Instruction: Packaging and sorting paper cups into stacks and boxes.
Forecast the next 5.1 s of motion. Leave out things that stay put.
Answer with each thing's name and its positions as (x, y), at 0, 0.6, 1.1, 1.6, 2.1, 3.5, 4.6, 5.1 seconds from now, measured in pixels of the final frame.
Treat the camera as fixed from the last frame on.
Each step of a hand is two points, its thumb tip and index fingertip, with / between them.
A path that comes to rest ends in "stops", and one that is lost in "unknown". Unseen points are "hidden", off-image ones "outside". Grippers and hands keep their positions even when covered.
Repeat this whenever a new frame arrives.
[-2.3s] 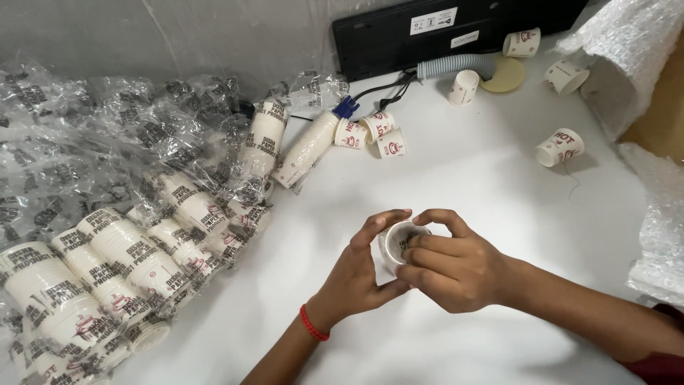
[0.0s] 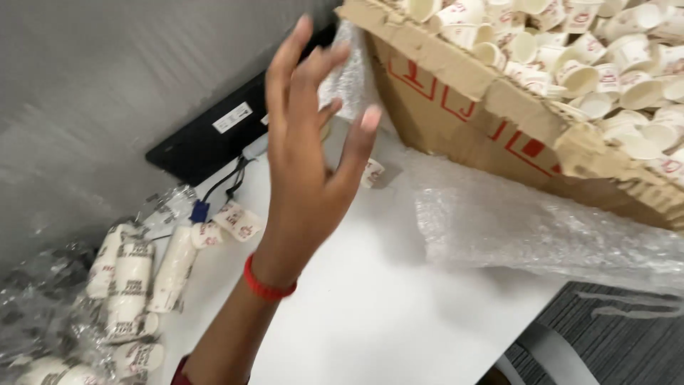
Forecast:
bunch of paper cups: hidden hidden (495, 75) (528, 34) outside hidden hidden hidden
left hand: (377, 117)/(345, 50) (426, 144)/(420, 70) (492, 118)/(470, 27) (542, 56)/(526, 2) outside outside outside outside
right hand: (618, 83)/(624, 51) (512, 60)/(526, 56) (503, 59)/(489, 60) (530, 8)/(509, 40) outside outside outside outside

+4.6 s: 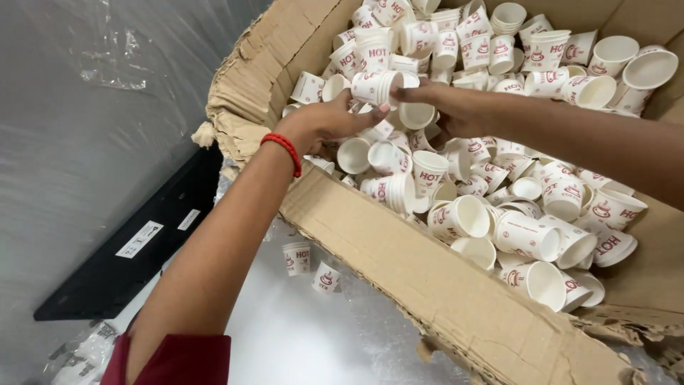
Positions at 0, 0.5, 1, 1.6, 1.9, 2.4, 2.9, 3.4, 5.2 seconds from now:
bunch of paper cups: (385, 107) (358, 93) (108, 160) (152, 292) (53, 379) hidden hidden hidden hidden
left hand: (392, 114)/(355, 91) (351, 65)/(339, 50) (28, 137)/(64, 136) (143, 308)/(118, 264) outside outside outside outside outside
right hand: (398, 91)/(401, 94) (360, 49)/(354, 34) (76, 123)/(109, 102) (124, 298)/(134, 233) (96, 370)/(31, 325) outside outside outside outside

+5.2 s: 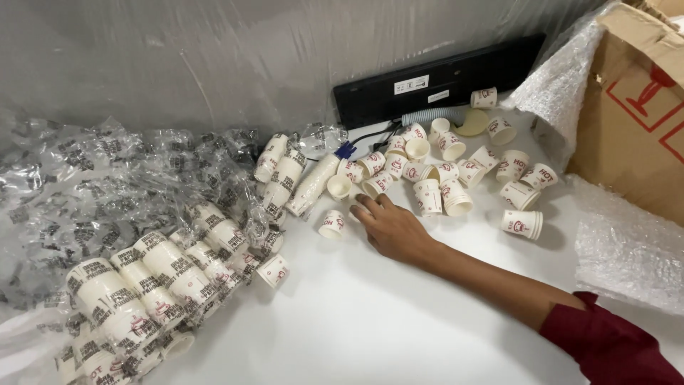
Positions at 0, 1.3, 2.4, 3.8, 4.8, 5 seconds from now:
short stack of paper cups: hidden (344, 301) (377, 334) (357, 311) (365, 331) (356, 319)
white paper cup with red print: hidden hidden hidden hidden (403, 327) (423, 305)
left hand: (440, 368)/(445, 346) (343, 294)/(350, 282) (397, 345)/(389, 313) (364, 309)/(364, 290) (380, 342)/(378, 315) (369, 329)/(368, 303)
right hand: (373, 230)/(355, 208) (424, 275)/(413, 255) (402, 355)/(394, 339) (396, 306)/(392, 273) (405, 339)/(394, 322) (410, 316)/(409, 292)

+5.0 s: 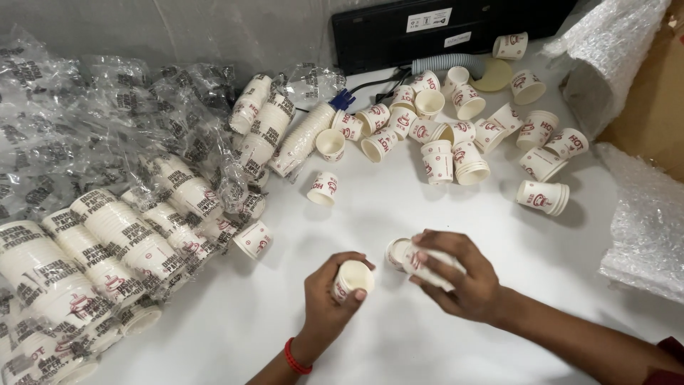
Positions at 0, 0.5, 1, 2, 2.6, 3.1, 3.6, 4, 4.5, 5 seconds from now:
short stack of paper cups: (352, 280) (353, 273) (365, 298) (365, 285) (439, 223) (391, 254) stops
white paper cup with red print: (430, 267) (398, 250) (400, 253) hidden hidden hidden hidden hidden hidden hidden
white paper cup with red print: hidden hidden (386, 295) (399, 251) (399, 252) hidden hidden hidden hidden hidden
stack of nested paper cups: (469, 163) (469, 163) (469, 163) (469, 163) (469, 163) (469, 163) (473, 165) (476, 164) (453, 168) (441, 187)
left hand: (370, 292)/(367, 264) (366, 278)/(361, 247) (391, 315)/(389, 275) (354, 276)/(370, 250) (349, 267)/(357, 244) (375, 280)/(372, 244) (371, 274)/(370, 247) (368, 273)/(368, 251) (366, 272)/(366, 252) (354, 251)/(355, 235)
right hand: (413, 279)/(419, 254) (398, 280)/(385, 243) (399, 308)/(404, 300) (394, 300)/(388, 283) (428, 245)/(453, 215) (398, 277)/(385, 246) (456, 183)/(460, 154) (474, 159)/(478, 125) (442, 183)/(437, 145) (434, 186)/(423, 160)

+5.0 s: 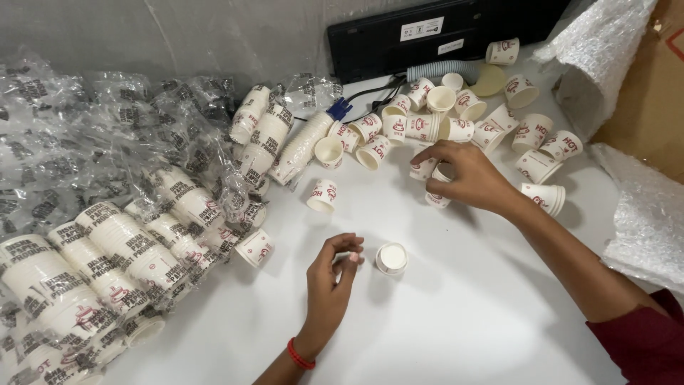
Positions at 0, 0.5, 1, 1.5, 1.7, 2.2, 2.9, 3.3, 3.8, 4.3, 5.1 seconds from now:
stack of nested paper cups: (439, 188) (357, 199) (357, 209) (353, 210) (346, 214) (348, 223) (345, 245) (340, 237) (326, 226) (319, 235) (383, 333)
short stack of paper cups: (423, 168) (397, 164) hidden hidden hidden hidden hidden hidden hidden hidden hidden
short stack of paper cups: (423, 127) (423, 127) (422, 127) (421, 126) (424, 129) (355, 213) hidden hidden hidden hidden hidden
white paper cup with red print: hidden hidden hidden hidden hidden hidden (353, 233) (363, 214) (426, 178) (396, 254) (392, 258)
left hand: (356, 254)/(356, 238) (360, 208)/(354, 183) (377, 219)/(353, 185) (372, 219)/(348, 189) (365, 222)/(342, 187) (371, 227)/(345, 196) (359, 243)/(340, 214) (360, 238)/(341, 216) (339, 220)/(328, 204) (325, 226)/(319, 215) (404, 350)/(387, 318)
right hand: (432, 187)/(420, 163) (386, 167)/(372, 149) (395, 143)/(390, 127) (423, 142)/(418, 122) (430, 147)/(417, 119) (356, 218)/(339, 186) (359, 251)/(338, 222) (378, 224)/(355, 204) (439, 185)/(423, 161) (403, 272)/(391, 245) (397, 340)/(409, 327)

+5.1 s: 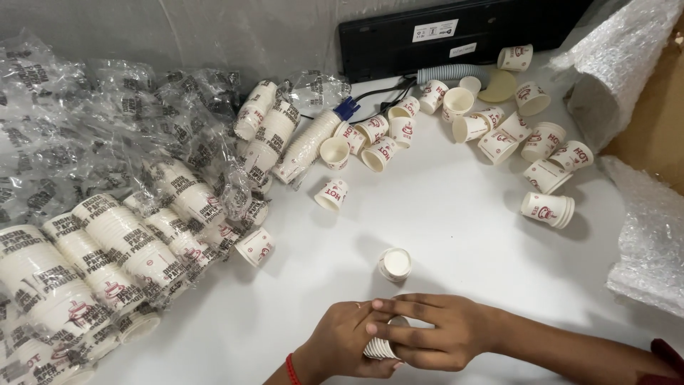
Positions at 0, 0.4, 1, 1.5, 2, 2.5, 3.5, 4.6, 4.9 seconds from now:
stack of nested paper cups: (383, 342) (377, 343) (372, 335) (346, 289) (361, 296) (371, 334) (355, 312) (362, 329) (359, 319)
white paper cup with red print: hidden (402, 340) (416, 302) (406, 254) (390, 262) (390, 262) hidden hidden hidden
white paper cup with red print: hidden hidden hidden hidden hidden hidden hidden (391, 322) (424, 274)
left hand: (403, 359)/(385, 326) (399, 358)/(389, 312) (392, 348)/(379, 308) (361, 292)/(348, 262) (382, 309)/(366, 268) (387, 348)/(384, 312) (370, 327)/(358, 285) (387, 349)/(375, 306) (376, 339)/(367, 294)
right hand: (396, 350)/(409, 337) (404, 349)/(411, 357) (416, 310)/(430, 311) (412, 265)/(407, 249) (397, 283)/(399, 266) (394, 347)/(395, 342) (393, 281)/(377, 254) (397, 332)/(408, 328) (403, 295)/(417, 291)

